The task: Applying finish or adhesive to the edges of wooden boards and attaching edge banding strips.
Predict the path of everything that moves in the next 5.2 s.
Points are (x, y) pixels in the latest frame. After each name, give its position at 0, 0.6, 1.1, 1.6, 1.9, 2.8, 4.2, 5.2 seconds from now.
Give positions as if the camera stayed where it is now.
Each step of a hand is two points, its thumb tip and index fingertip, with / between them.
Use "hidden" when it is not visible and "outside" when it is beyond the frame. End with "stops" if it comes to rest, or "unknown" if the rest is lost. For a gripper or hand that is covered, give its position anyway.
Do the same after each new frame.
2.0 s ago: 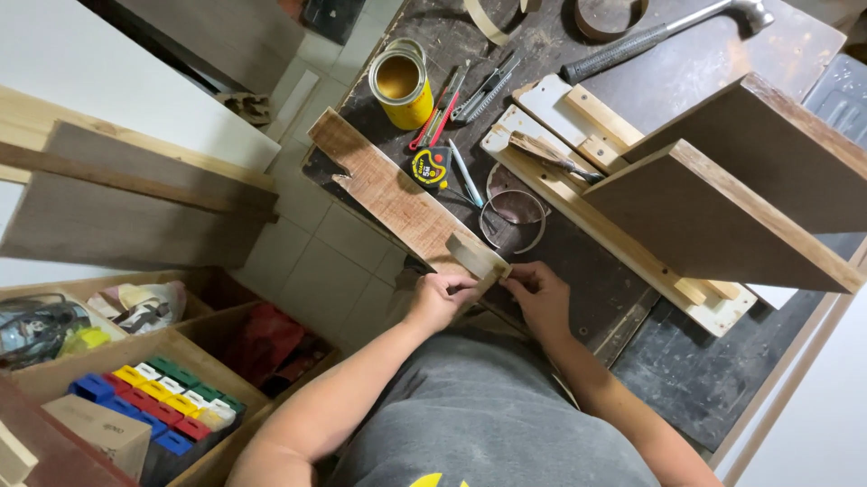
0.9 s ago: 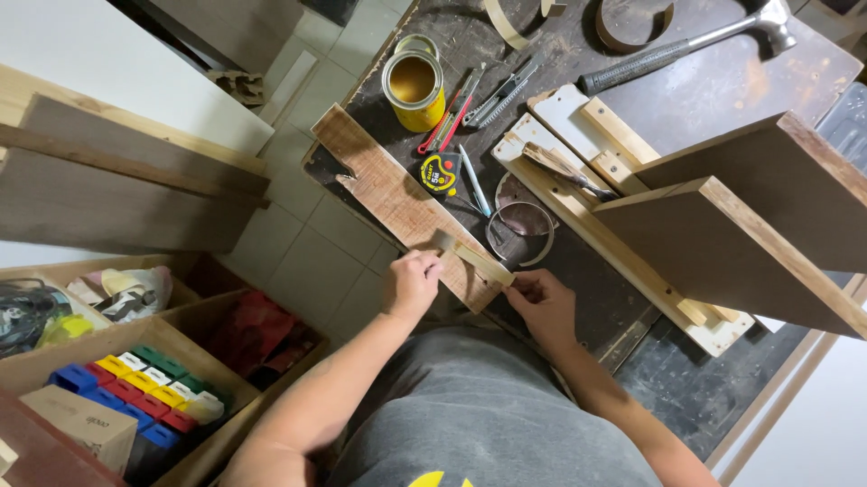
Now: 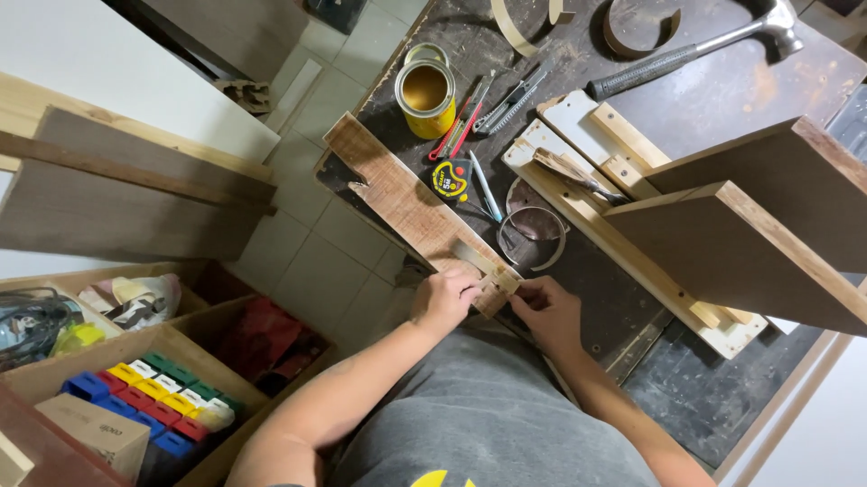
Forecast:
flat glue spreader stick: (485, 283) (438, 240) (401, 213) (341, 176) (335, 168) (309, 173) (518, 228) (399, 201)
curled edge banding strip: (482, 264) (469, 249) (464, 245) (506, 205) (599, 26) outside stops
curled edge banding strip: (532, 235) (532, 235) (532, 235) (532, 235) (532, 235) (532, 235) (504, 264) (443, 229)
left hand: (485, 286)/(479, 288) (431, 250)/(429, 255) (395, 225)/(393, 232) (339, 193)/(333, 191) (332, 185)/(328, 182) (309, 176)/(304, 171) (511, 254)/(511, 246) (425, 214)/(422, 217)
right hand: (511, 296)/(520, 283) (515, 301)/(523, 284) (517, 298)/(526, 283) (547, 244)/(560, 234) (612, 96)/(619, 100) (602, 24)/(624, 19) (539, 259)/(541, 254) (453, 264)/(466, 245)

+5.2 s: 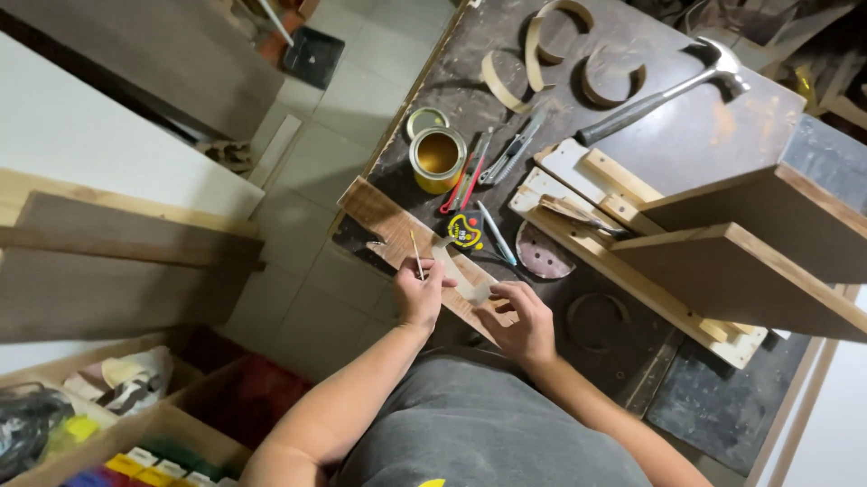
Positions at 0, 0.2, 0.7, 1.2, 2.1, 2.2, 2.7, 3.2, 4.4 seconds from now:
flat glue spreader stick: (416, 254) (407, 259) (395, 277) (418, 277) (413, 266) (409, 261) (438, 284) (398, 253) (402, 249)
curled edge banding strip: (461, 276) (450, 284) (455, 272) (446, 277) (446, 271) (443, 269) (454, 279) (445, 271) (447, 274)
left hand: (442, 264)/(439, 267) (430, 269)/(428, 268) (408, 285)/(400, 270) (416, 290)/(417, 278) (408, 277)/(407, 269) (404, 273)/(404, 267) (435, 290)/(437, 283) (397, 265)/(394, 254) (404, 263)/(405, 253)
right hand: (479, 310)/(490, 291) (469, 306)/(479, 284) (471, 291)/(480, 277) (470, 300)/(479, 285) (481, 303)/(488, 286) (481, 303)/(487, 287) (477, 305)/(485, 289) stops

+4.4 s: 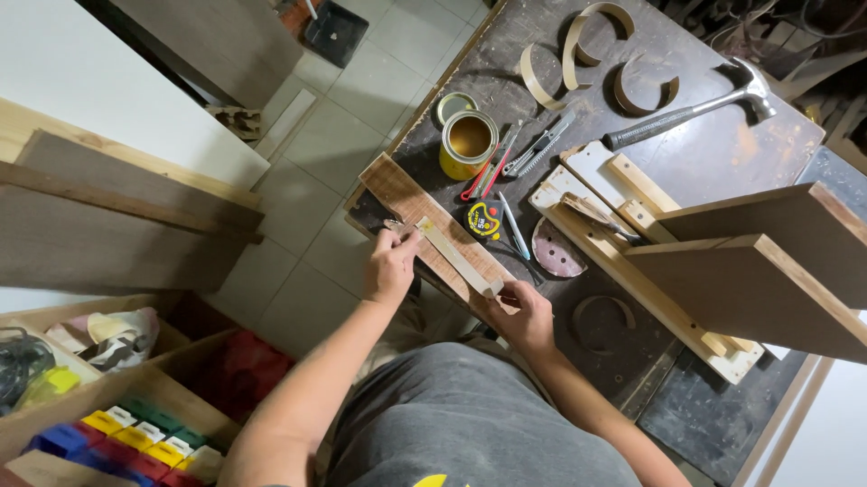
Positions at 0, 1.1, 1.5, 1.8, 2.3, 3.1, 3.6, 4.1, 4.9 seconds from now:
flat glue spreader stick: (417, 231) (477, 296) (484, 322) (491, 326) (478, 314) (462, 314) (468, 298) (477, 303) (456, 287)
curled edge banding strip: (459, 261) (492, 296) (509, 312) (522, 320) (510, 306) (511, 273) (508, 290) stops
left hand: (418, 246)/(419, 236) (479, 309)/(479, 299) (501, 321)/(484, 326) (498, 327)/(495, 326) (484, 317)/(480, 308) (453, 326)/(462, 321) (462, 310)/(474, 300) (468, 311)/(480, 302) (457, 303)/(459, 295)
right hand: (489, 300)/(499, 287) (510, 327)/(513, 314) (528, 334)/(531, 328) (535, 335)/(537, 332) (522, 289)/(499, 281) (539, 284)/(537, 267) (529, 314)/(533, 294) (529, 315)/(534, 300) (529, 319)/(536, 303)

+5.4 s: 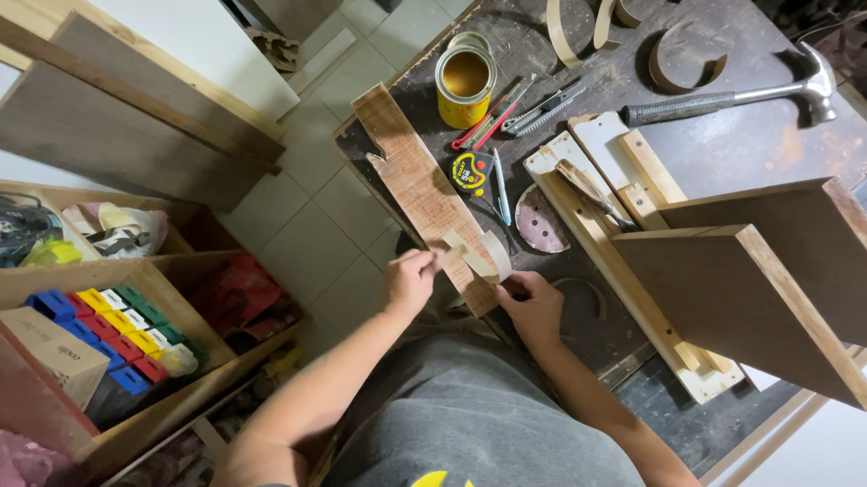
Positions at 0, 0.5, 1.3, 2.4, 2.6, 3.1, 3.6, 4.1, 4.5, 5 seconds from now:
flat glue spreader stick: (448, 254) (429, 240) (432, 245) (394, 201) (386, 205) (381, 196) (375, 186) (422, 231) (475, 283) (414, 227)
curled edge banding strip: (485, 254) (482, 256) (483, 256) (613, 64) (724, 4) (717, 29) stops
curled dark edge banding strip: (584, 288) (584, 288) (584, 288) (584, 288) (584, 288) (575, 295) (568, 302) (561, 308) (495, 326) (433, 274)
left hand: (435, 260)/(439, 264) (424, 248)/(427, 248) (422, 257)/(430, 260) (383, 206)/(389, 204) (367, 209)/(378, 204) unknown
right hand: (494, 286)/(507, 273) (494, 287)/(506, 273) (495, 286)/(507, 273) (647, 118)/(643, 116) (733, 27)/(731, 35) (720, 45)/(731, 64) (615, 101)/(583, 136) (546, 337)/(557, 324) (512, 361)/(505, 351) (438, 315)/(445, 292)

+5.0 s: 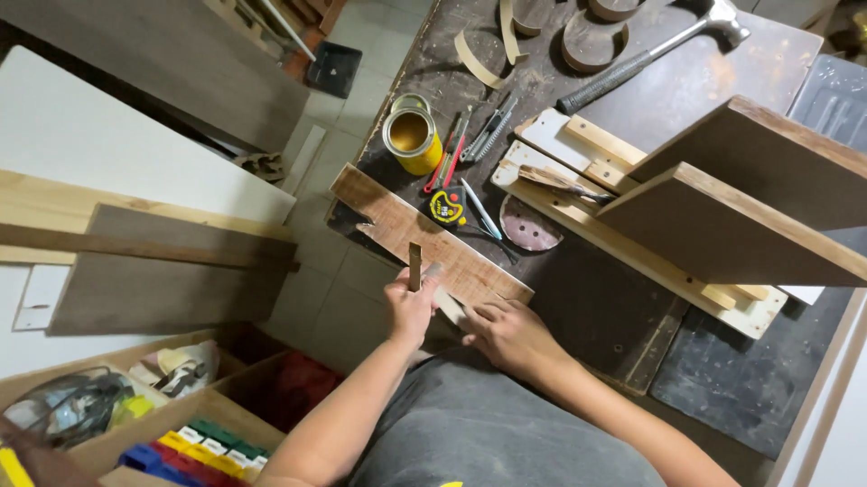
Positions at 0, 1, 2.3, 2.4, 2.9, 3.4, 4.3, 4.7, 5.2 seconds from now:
flat glue spreader stick: (415, 266) (385, 148) (405, 129) (404, 131) (378, 87) (379, 159) (380, 246) (405, 263) (401, 262)
curled dark edge banding strip: (448, 303) (399, 254) (400, 249) (401, 248) (401, 248) (401, 252) (401, 248) (417, 258) (416, 257)
left hand: (442, 268)/(434, 284) (375, 147)/(371, 157) (391, 140)/(396, 129) (386, 135)/(394, 132) (356, 103)/(367, 110) outside (372, 258)/(375, 246) (395, 277)/(399, 266) (394, 280)/(397, 265)
right hand: (466, 338)/(465, 315) (430, 276)/(413, 261) (432, 278)/(410, 257) (432, 277)/(412, 258) (429, 276)/(416, 262) (434, 281)/(412, 257) (436, 283)/(425, 271) (451, 296)/(450, 289) (456, 295)/(452, 289)

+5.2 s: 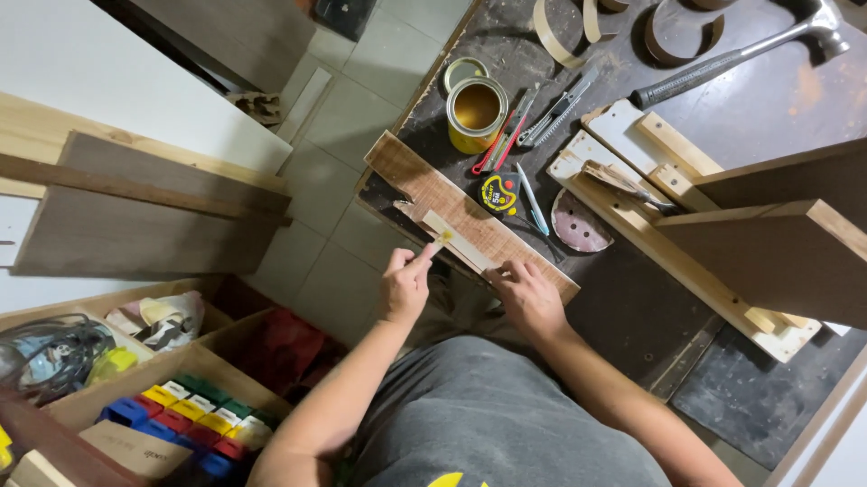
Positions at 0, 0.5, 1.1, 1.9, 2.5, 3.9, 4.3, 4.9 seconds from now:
flat glue spreader stick: (438, 243) (459, 264) (441, 245) (483, 291) (501, 305) (493, 302) (464, 274) (488, 294)
curled dark edge banding strip: (458, 242) (479, 259) (460, 246) (498, 276) (526, 295) (525, 293) (491, 274) (515, 289)
left hand: (427, 261)/(433, 247) (448, 276)/(453, 264) (430, 258)/(434, 246) (482, 302)/(487, 290) (502, 314)/(507, 302) (484, 309)/(494, 299) (460, 293)/(464, 281) (489, 298)/(495, 288)
right hand: (495, 286)/(491, 280) (504, 291)/(495, 283) (505, 295)/(500, 289) (532, 312)/(521, 299) (541, 319)/(541, 311) (544, 320)/(549, 318) stops

